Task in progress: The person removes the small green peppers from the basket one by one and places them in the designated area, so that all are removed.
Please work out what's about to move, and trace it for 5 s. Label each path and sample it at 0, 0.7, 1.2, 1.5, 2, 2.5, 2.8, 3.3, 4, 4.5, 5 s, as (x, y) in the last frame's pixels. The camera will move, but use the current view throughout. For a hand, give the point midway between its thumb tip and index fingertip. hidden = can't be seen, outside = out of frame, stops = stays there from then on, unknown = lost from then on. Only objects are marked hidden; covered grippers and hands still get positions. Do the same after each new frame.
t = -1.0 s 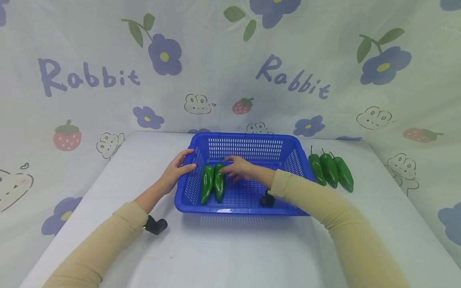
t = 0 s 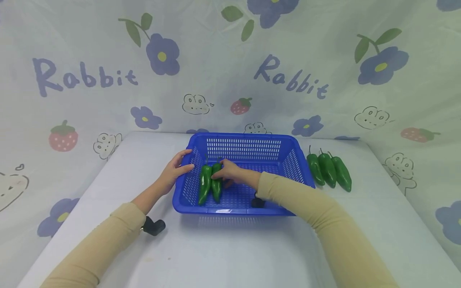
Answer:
green pepper: (217, 182) (217, 181) (224, 180) (229, 178) (240, 175) (253, 168) (260, 163) (279, 159) (304, 158) (320, 159) (335, 161)
right hand: (207, 172) (208, 172) (215, 170) (221, 168) (231, 163) (245, 156) (254, 150) (273, 145) (298, 144) (316, 145) (331, 148)

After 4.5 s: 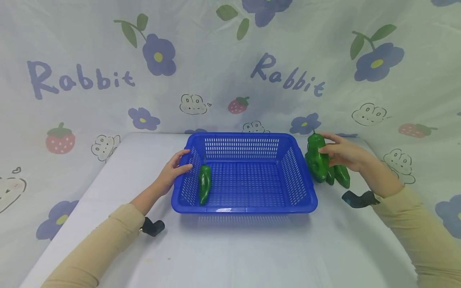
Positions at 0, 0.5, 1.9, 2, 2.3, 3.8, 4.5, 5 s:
green pepper: (318, 157) (333, 158) (355, 163) (355, 163) (354, 165) hidden (349, 166) (349, 166)
right hand: (313, 143) (328, 146) (352, 151) stops

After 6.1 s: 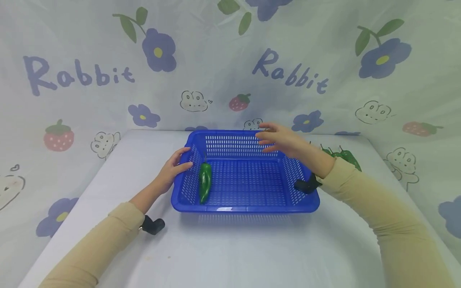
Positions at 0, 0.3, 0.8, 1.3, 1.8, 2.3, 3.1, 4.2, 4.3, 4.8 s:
green pepper: (205, 182) (205, 182) (205, 182) (205, 182) (205, 182) (204, 185) (216, 175) (264, 152) (277, 148) (322, 154)
right hand: (251, 130) (232, 142) (212, 159) (204, 167) (198, 172) (194, 174) (208, 161) (260, 136) (275, 130) (318, 136)

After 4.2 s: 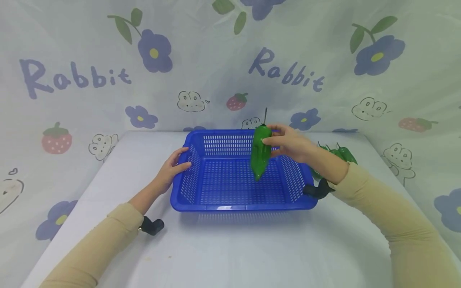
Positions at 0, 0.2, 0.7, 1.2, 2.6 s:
green pepper: (261, 151) (274, 146) (318, 151) hidden (332, 195)
right hand: (257, 134) (271, 129) (314, 134) unknown

